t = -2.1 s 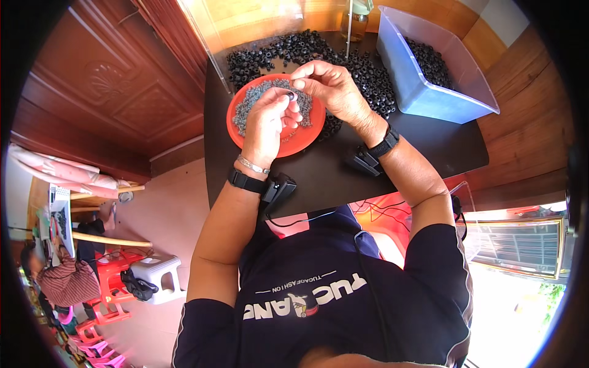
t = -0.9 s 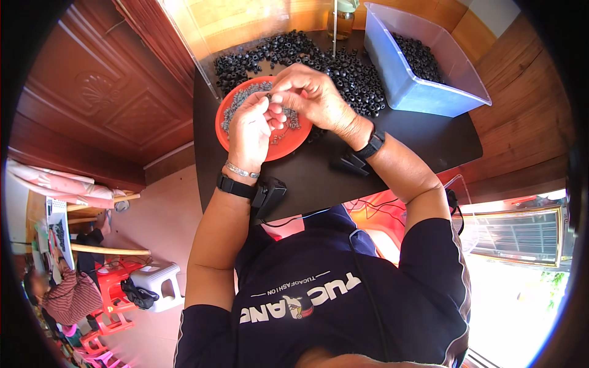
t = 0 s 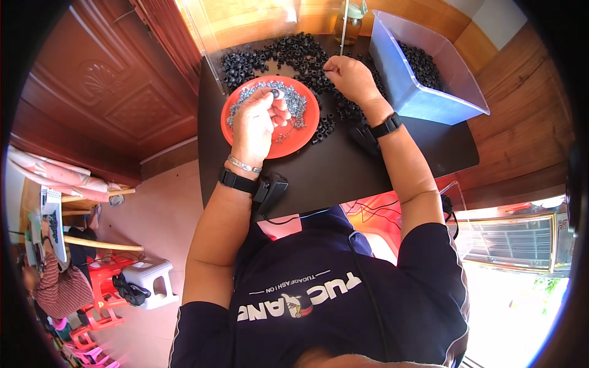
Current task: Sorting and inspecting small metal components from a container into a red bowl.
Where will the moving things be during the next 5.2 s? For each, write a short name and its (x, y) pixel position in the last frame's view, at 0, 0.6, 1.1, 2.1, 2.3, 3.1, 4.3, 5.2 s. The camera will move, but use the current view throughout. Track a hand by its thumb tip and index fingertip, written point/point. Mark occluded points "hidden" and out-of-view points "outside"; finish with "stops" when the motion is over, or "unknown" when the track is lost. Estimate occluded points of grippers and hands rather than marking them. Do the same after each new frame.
small black plastic ring: (275, 93) (274, 94) (278, 94) (259, 90) (261, 89) (279, 97) (278, 95) (289, 100)
small black plastic cap: hidden hidden (310, 74) hidden hidden hidden (291, 94) (292, 94)
left hand: (266, 95)/(277, 95) (266, 95)/(277, 95) (269, 95)/(280, 96) (250, 90)/(261, 91) (252, 91)/(266, 91) (270, 97)/(282, 97) (270, 96)/(279, 97) (281, 100)/(288, 100)
right hand: (329, 73)/(329, 70) (322, 91)/(321, 88) (315, 75)/(310, 72) (303, 114)/(301, 112) (303, 115)/(300, 113) (290, 96)/(282, 89) (298, 93)/(289, 89) (299, 93)/(291, 89)

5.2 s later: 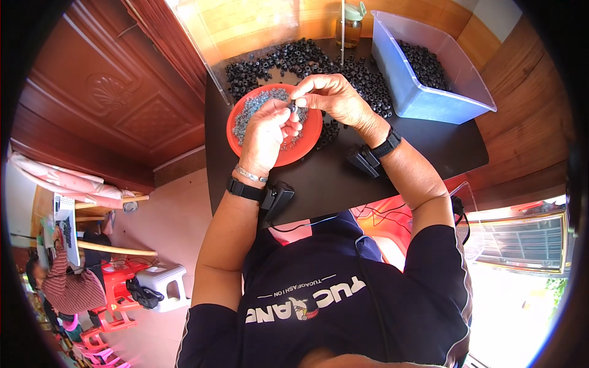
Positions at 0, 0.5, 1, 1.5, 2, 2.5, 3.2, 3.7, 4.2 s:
right hand: (300, 101)/(292, 97) (292, 117)/(284, 99) stops

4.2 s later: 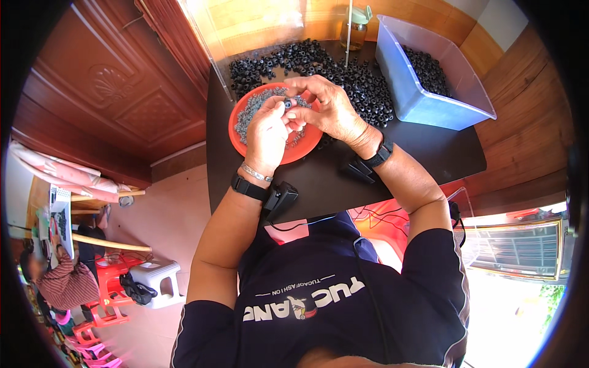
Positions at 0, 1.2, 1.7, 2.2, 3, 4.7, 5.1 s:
small black plastic ring: hidden hidden hidden (321, 81) (291, 104) stops
left hand: (277, 103)/(288, 97) (272, 100)/(281, 104) (272, 103)/(278, 107) (275, 102)/(284, 106) (283, 104)/(294, 104) stops
right hand: (291, 115)/(289, 90) (446, 34)/(458, 29) (330, 76)/(331, 73) (325, 83)/(326, 79) (298, 114)/(292, 94) (297, 116)/(292, 100) (299, 112)/(296, 97)

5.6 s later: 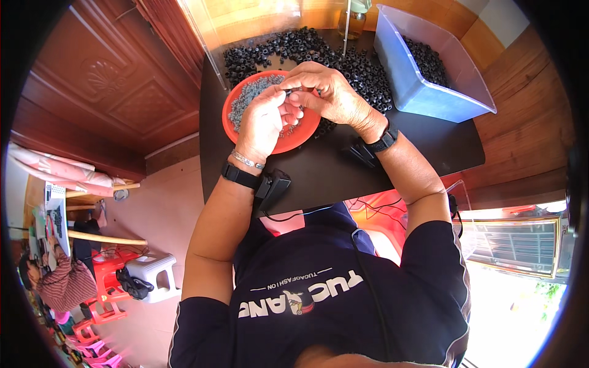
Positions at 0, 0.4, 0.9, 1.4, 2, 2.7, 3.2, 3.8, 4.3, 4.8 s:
small black plastic ring: (288, 93) (276, 86) (276, 88) (274, 87) (268, 84) (268, 84) (279, 90) (289, 95) (288, 94) (292, 97)
left hand: (278, 91)/(292, 89) (267, 89)/(279, 89) (266, 88)/(277, 88) (265, 87)/(276, 89) (257, 83)/(270, 85) (257, 84)/(270, 86) (270, 90)/(282, 92) (280, 94)/(291, 97) (276, 92)/(290, 97) (282, 94)/(294, 99)
right hand: (296, 98)/(282, 87) (321, 66)/(319, 60) (331, 80)/(330, 76) (334, 82)/(332, 77) (298, 109)/(298, 105) (293, 111)/(291, 105) (296, 87)/(287, 83) (293, 90)/(289, 87) (294, 88)/(291, 86) (298, 92)/(296, 90)

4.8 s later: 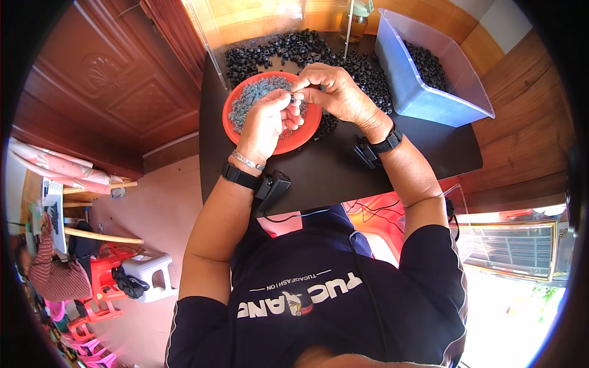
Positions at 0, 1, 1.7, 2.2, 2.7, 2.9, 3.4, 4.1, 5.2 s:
small black plastic ring: (293, 98) (279, 91) (275, 89) (278, 91) (282, 92) (286, 94) (284, 94) (284, 94) (290, 96)
small black plastic cap: hidden hidden hidden hidden (317, 76) (302, 87) (294, 91) (295, 86) hidden
left hand: (283, 95)/(295, 101) (269, 91)/(283, 92) (264, 87)/(279, 93) unknown
right hand: (298, 94)/(297, 91) (300, 87)/(298, 78) (357, 81)/(354, 79) (350, 80)/(348, 80) (324, 78)/(316, 74) (308, 88)/(298, 83) (300, 94)/(289, 88) (301, 84)/(291, 80) (301, 83)/(294, 86)

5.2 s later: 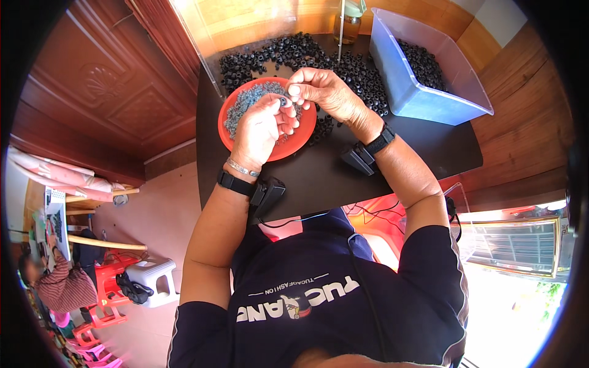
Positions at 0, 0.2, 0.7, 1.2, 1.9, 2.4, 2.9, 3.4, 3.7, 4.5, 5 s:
small black plastic ring: (283, 101) (285, 102) (286, 104) (287, 106) (284, 104) (293, 112) (291, 110) (279, 100) stops
left hand: (273, 101)/(285, 105) (274, 101)/(286, 105) (277, 102)/(287, 106) (277, 102)/(288, 109) (275, 101)/(286, 109) (283, 108)/(291, 113) (282, 105)/(291, 110) (266, 97)/(280, 93) stops
right hand: (294, 88)/(287, 91) (289, 90)/(287, 94) (290, 96)/(285, 96) (288, 99)/(285, 99) (299, 94)/(296, 99) (300, 108)/(301, 111) (293, 103)/(291, 103) (282, 113)/(274, 93) (282, 111)/(278, 92) (283, 107)/(278, 92) (282, 106)/(276, 95)

